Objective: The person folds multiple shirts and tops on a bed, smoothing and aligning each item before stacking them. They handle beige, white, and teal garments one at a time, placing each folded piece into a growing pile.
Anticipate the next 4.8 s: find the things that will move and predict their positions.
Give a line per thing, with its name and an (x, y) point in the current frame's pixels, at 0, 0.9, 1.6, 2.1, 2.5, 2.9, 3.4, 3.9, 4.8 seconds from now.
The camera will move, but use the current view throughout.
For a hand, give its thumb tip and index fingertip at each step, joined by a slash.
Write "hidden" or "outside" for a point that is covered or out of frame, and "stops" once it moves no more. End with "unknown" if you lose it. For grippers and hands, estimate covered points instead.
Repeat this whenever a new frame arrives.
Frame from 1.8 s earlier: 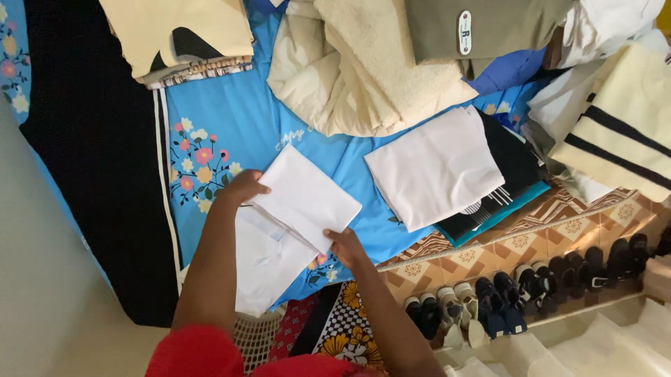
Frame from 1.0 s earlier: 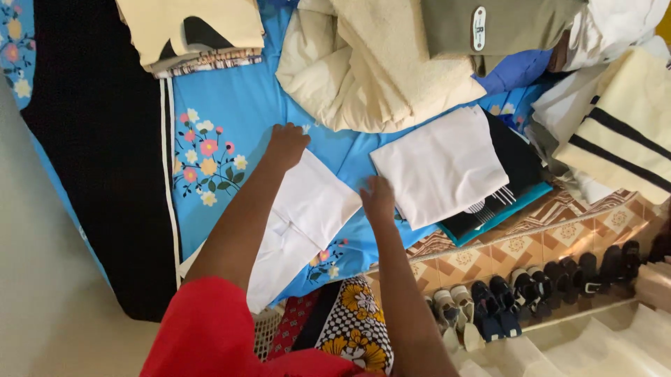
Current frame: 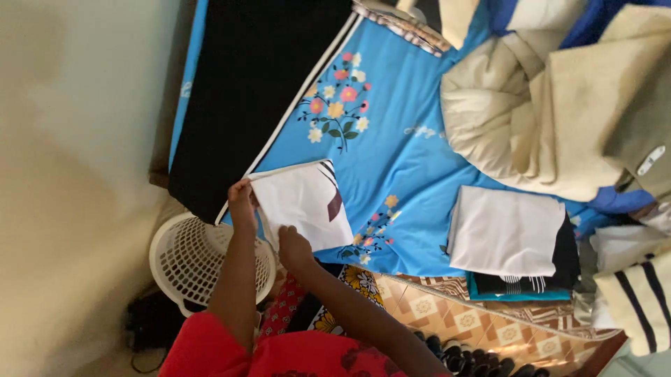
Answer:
white T-shirt with dark slash graphic: (301, 206) (300, 201) (367, 160) (364, 168) (448, 13) outside outside stops
white T-shirt with green JP logo: (505, 231) (505, 231) (505, 231) (505, 231) (505, 231) (505, 231) (505, 231) (505, 231) (377, 181)
left hand: (252, 190)/(251, 182) (299, 180)/(283, 159) (314, 128)/(331, 144) (335, 144)/(323, 153) outside outside (341, 22)/(332, 20) (327, 254)/(321, 249) (330, 184)/(324, 183)
right hand: (282, 250)/(284, 237) (315, 201)/(337, 182) (365, 219)/(352, 204) (386, 185)/(389, 186) (516, 38)/(506, 51) outside/(467, 8) (413, 99)/(429, 91) (469, 254)/(485, 257) (353, 232)/(355, 210)

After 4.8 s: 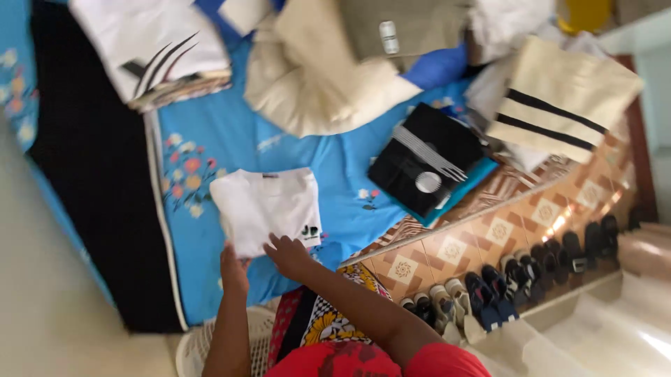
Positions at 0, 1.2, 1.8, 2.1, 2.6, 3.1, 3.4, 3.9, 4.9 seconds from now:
white T-shirt with green JP logo: (267, 209) (274, 213) (278, 209) (277, 207) (170, 48) (170, 36) (167, 54) stops
black T-shirt with white stripe print: (427, 160) (427, 160) (427, 160) (427, 160) (427, 160) (427, 160) (427, 160) (427, 160) (410, 163)
left hand: (228, 243)/(233, 243) (223, 196)/(223, 199) (217, 207)/(223, 212) (231, 208)/(233, 216) (63, 57)/(83, 67) (100, 45)/(101, 54) (128, 22)/(103, 1) (149, 75)/(104, 58) (362, 239)/(359, 228)
right hand: (279, 261)/(265, 245) (305, 182)/(308, 188) (318, 193)/(323, 195) (303, 194)/(309, 207) (227, 21)/(228, 29) (221, 20)/(229, 32) (178, 12)/outside (230, 108)/(236, 78) (444, 178)/(456, 182)

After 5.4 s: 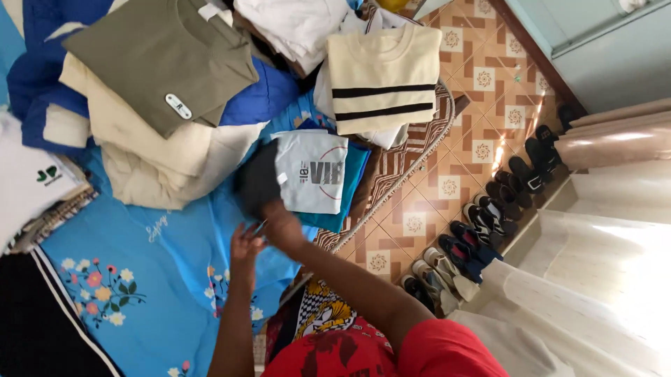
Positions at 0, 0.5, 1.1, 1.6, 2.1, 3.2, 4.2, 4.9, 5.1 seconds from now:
black T-shirt with white stripe print: (258, 180) (232, 264) stops
pale mint T-shirt with URBAN print: (311, 171) (311, 171) (232, 256) (244, 255) (242, 255) outside (14, 188) stops
left hand: (261, 240)/(243, 227) (223, 312)/(222, 315) (179, 281)/(199, 267) (200, 259)/(192, 257) (190, 262)/(194, 267) outside outside (110, 296)/(78, 297) (208, 336)/(188, 324)
right hand: (270, 223)/(271, 213) (334, 182)/(342, 174) (251, 298)/(229, 282) (260, 251)/(268, 246) (262, 255)/(276, 257) (33, 149)/(51, 156) outside (205, 269)/(198, 251) (300, 260)/(304, 246)

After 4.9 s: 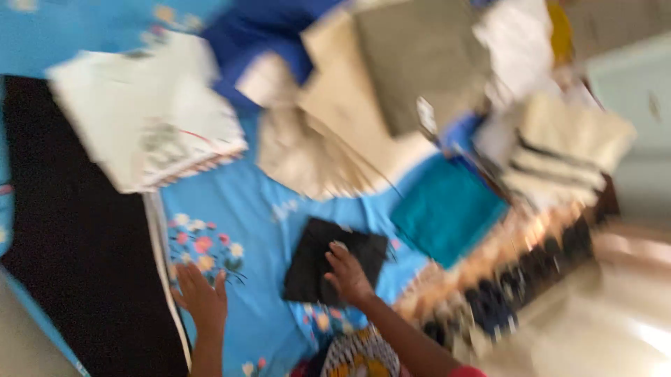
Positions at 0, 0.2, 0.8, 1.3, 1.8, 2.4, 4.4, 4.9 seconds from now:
teal long-sleeved top: (448, 209) (448, 209) (445, 215) (339, 259) (331, 254) (315, 293) outside outside
left hand: (223, 274)/(189, 265) (293, 342)/(274, 322) (331, 337)/(318, 320) (300, 306)/(293, 309) (352, 294)/(330, 285) outside outside outside
right hand: (326, 274)/(328, 253) (412, 290)/(421, 278) (466, 229)/(476, 229) (354, 339)/(342, 316) (371, 248)/(377, 230) (359, 312)/(346, 299) outside outside

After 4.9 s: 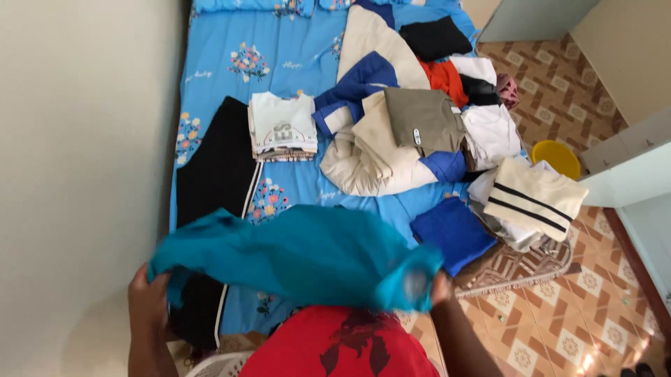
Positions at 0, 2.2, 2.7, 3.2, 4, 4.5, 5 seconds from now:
teal long-sleeved top: (304, 254) (209, 233) (208, 43) (269, 158) (278, 239) (278, 241) (276, 231)
right hand: (425, 287)/(396, 276) (413, 211)/(412, 208) outside (421, 174)/(416, 170) (385, 248)/(393, 250) (385, 259)/(388, 253) (364, 229)/(380, 216)

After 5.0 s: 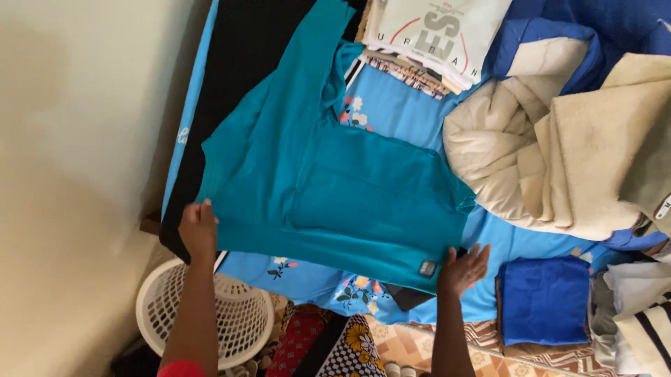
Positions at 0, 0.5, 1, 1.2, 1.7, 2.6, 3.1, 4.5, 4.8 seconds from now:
left hand: (210, 200)/(215, 211) (290, 40)/(272, 33) (284, 53)/(272, 49) (286, 45)/(285, 36) (323, 296)/(336, 278) (249, 240)/(249, 235) (207, 231)/(199, 236) (302, 248)/(306, 228) (265, 258)/(253, 226)
right hand: (443, 247)/(473, 244) (419, 252)/(437, 239) (391, 256)/(394, 237) (387, 252)/(389, 235) (411, 240)/(410, 227) (412, 283)/(418, 282) (437, 273)/(440, 271) (390, 253)/(421, 241) (404, 250)/(431, 239)

